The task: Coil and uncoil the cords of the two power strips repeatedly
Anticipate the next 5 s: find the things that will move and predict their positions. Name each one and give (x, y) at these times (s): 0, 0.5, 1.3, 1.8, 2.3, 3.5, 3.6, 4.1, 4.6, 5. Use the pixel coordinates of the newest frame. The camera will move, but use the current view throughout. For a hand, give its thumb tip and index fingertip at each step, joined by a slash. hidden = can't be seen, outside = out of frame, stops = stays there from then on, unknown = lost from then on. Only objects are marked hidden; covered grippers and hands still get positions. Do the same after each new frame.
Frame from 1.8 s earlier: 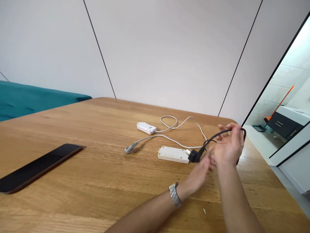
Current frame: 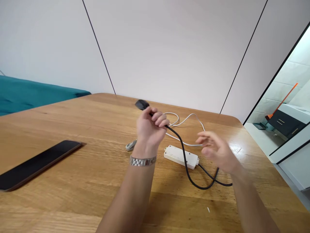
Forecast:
cream power strip with black cord: (181, 157) (180, 150) (183, 150) (189, 149) (178, 146) (213, 138) (211, 138) (208, 137) (211, 132) (216, 136)
left hand: (152, 107)/(152, 113) (63, 89)/(46, 109) (223, 134)/(220, 150) (196, 133)/(190, 145) (127, 130)/(118, 153) (194, 118)/(195, 122) (192, 117)/(194, 121) (179, 105)/(179, 121) (229, 163)/(220, 150) (225, 166)/(233, 165)
right hand: (200, 150)/(197, 137) (197, 160)/(200, 164) (211, 142)/(215, 145) (213, 137)/(214, 135) (214, 132)/(203, 146) (211, 139)/(216, 147) (208, 142)/(214, 151) (217, 135)/(219, 144) (221, 130)/(223, 142) (231, 126)/(229, 137)

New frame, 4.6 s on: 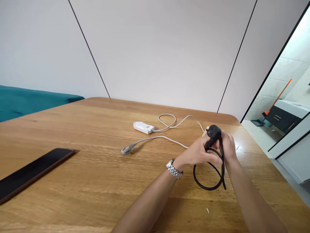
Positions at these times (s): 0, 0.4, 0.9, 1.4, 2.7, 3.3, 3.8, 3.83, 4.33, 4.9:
cream power strip with black cord: (207, 132) (212, 136) (207, 134) (197, 148) (195, 148) (199, 154) (203, 155) (203, 155) (217, 152) (219, 150)
left hand: (225, 162)/(216, 150) (222, 166)/(231, 164) (215, 144)/(217, 147) (209, 134)/(202, 140) (188, 130)/(182, 131) (196, 137)/(193, 135) (191, 127)/(186, 129) (190, 125)/(185, 129) (173, 108)/(176, 111) (191, 120)/(193, 124)
right hand: (218, 129)/(220, 141) (227, 124)/(226, 136) (212, 129)/(217, 132) (194, 150)/(193, 139) (201, 155)/(193, 149) (203, 163)/(197, 154) (206, 165)/(202, 156) (206, 165)/(202, 156) (219, 153)/(220, 147) (219, 128)/(209, 133)

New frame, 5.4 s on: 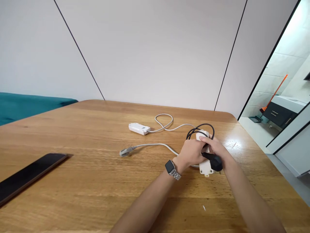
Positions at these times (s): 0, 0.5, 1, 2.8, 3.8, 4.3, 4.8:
cream power strip with black cord: (205, 154) (226, 152) (252, 159) (252, 164) stops
white power strip with white cord: (139, 129) (139, 129) (139, 129) (136, 129) (141, 127) (140, 128) (161, 138)
left hand: (207, 154)/(203, 150) (209, 157)/(214, 144) (219, 173)/(214, 160) (95, 126)/(92, 133) (153, 128)/(160, 121) unknown
right hand: (199, 137)/(201, 137) (220, 141)/(218, 143) (241, 145)/(242, 145) (172, 138)/(179, 148) (168, 135)/(173, 143) (160, 157)/(169, 160) (168, 141)/(176, 148)

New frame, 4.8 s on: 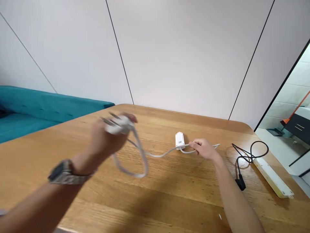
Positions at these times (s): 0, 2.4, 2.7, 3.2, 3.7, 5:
white power strip with white cord: (180, 140) (238, 173) (218, 179) (231, 204) (220, 185) (203, 179)
right hand: (188, 144)/(194, 151) (203, 126)/(197, 136) (195, 132)/(193, 145) (198, 145)/(212, 160) (203, 158)/(215, 176) (211, 190)/(208, 177)

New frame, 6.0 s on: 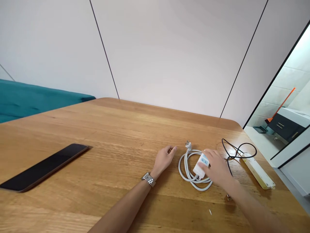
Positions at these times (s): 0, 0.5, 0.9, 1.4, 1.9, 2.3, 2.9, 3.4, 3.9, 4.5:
white power strip with white cord: (202, 165) (208, 150) (220, 133) stops
left hand: (176, 147)/(175, 153) (176, 150)/(174, 157) (180, 151)/(176, 159) (181, 156)/(177, 161) stops
right hand: (200, 162)/(200, 153) (198, 164)/(199, 162) (194, 172)/(193, 168) (167, 218)/(175, 218) stops

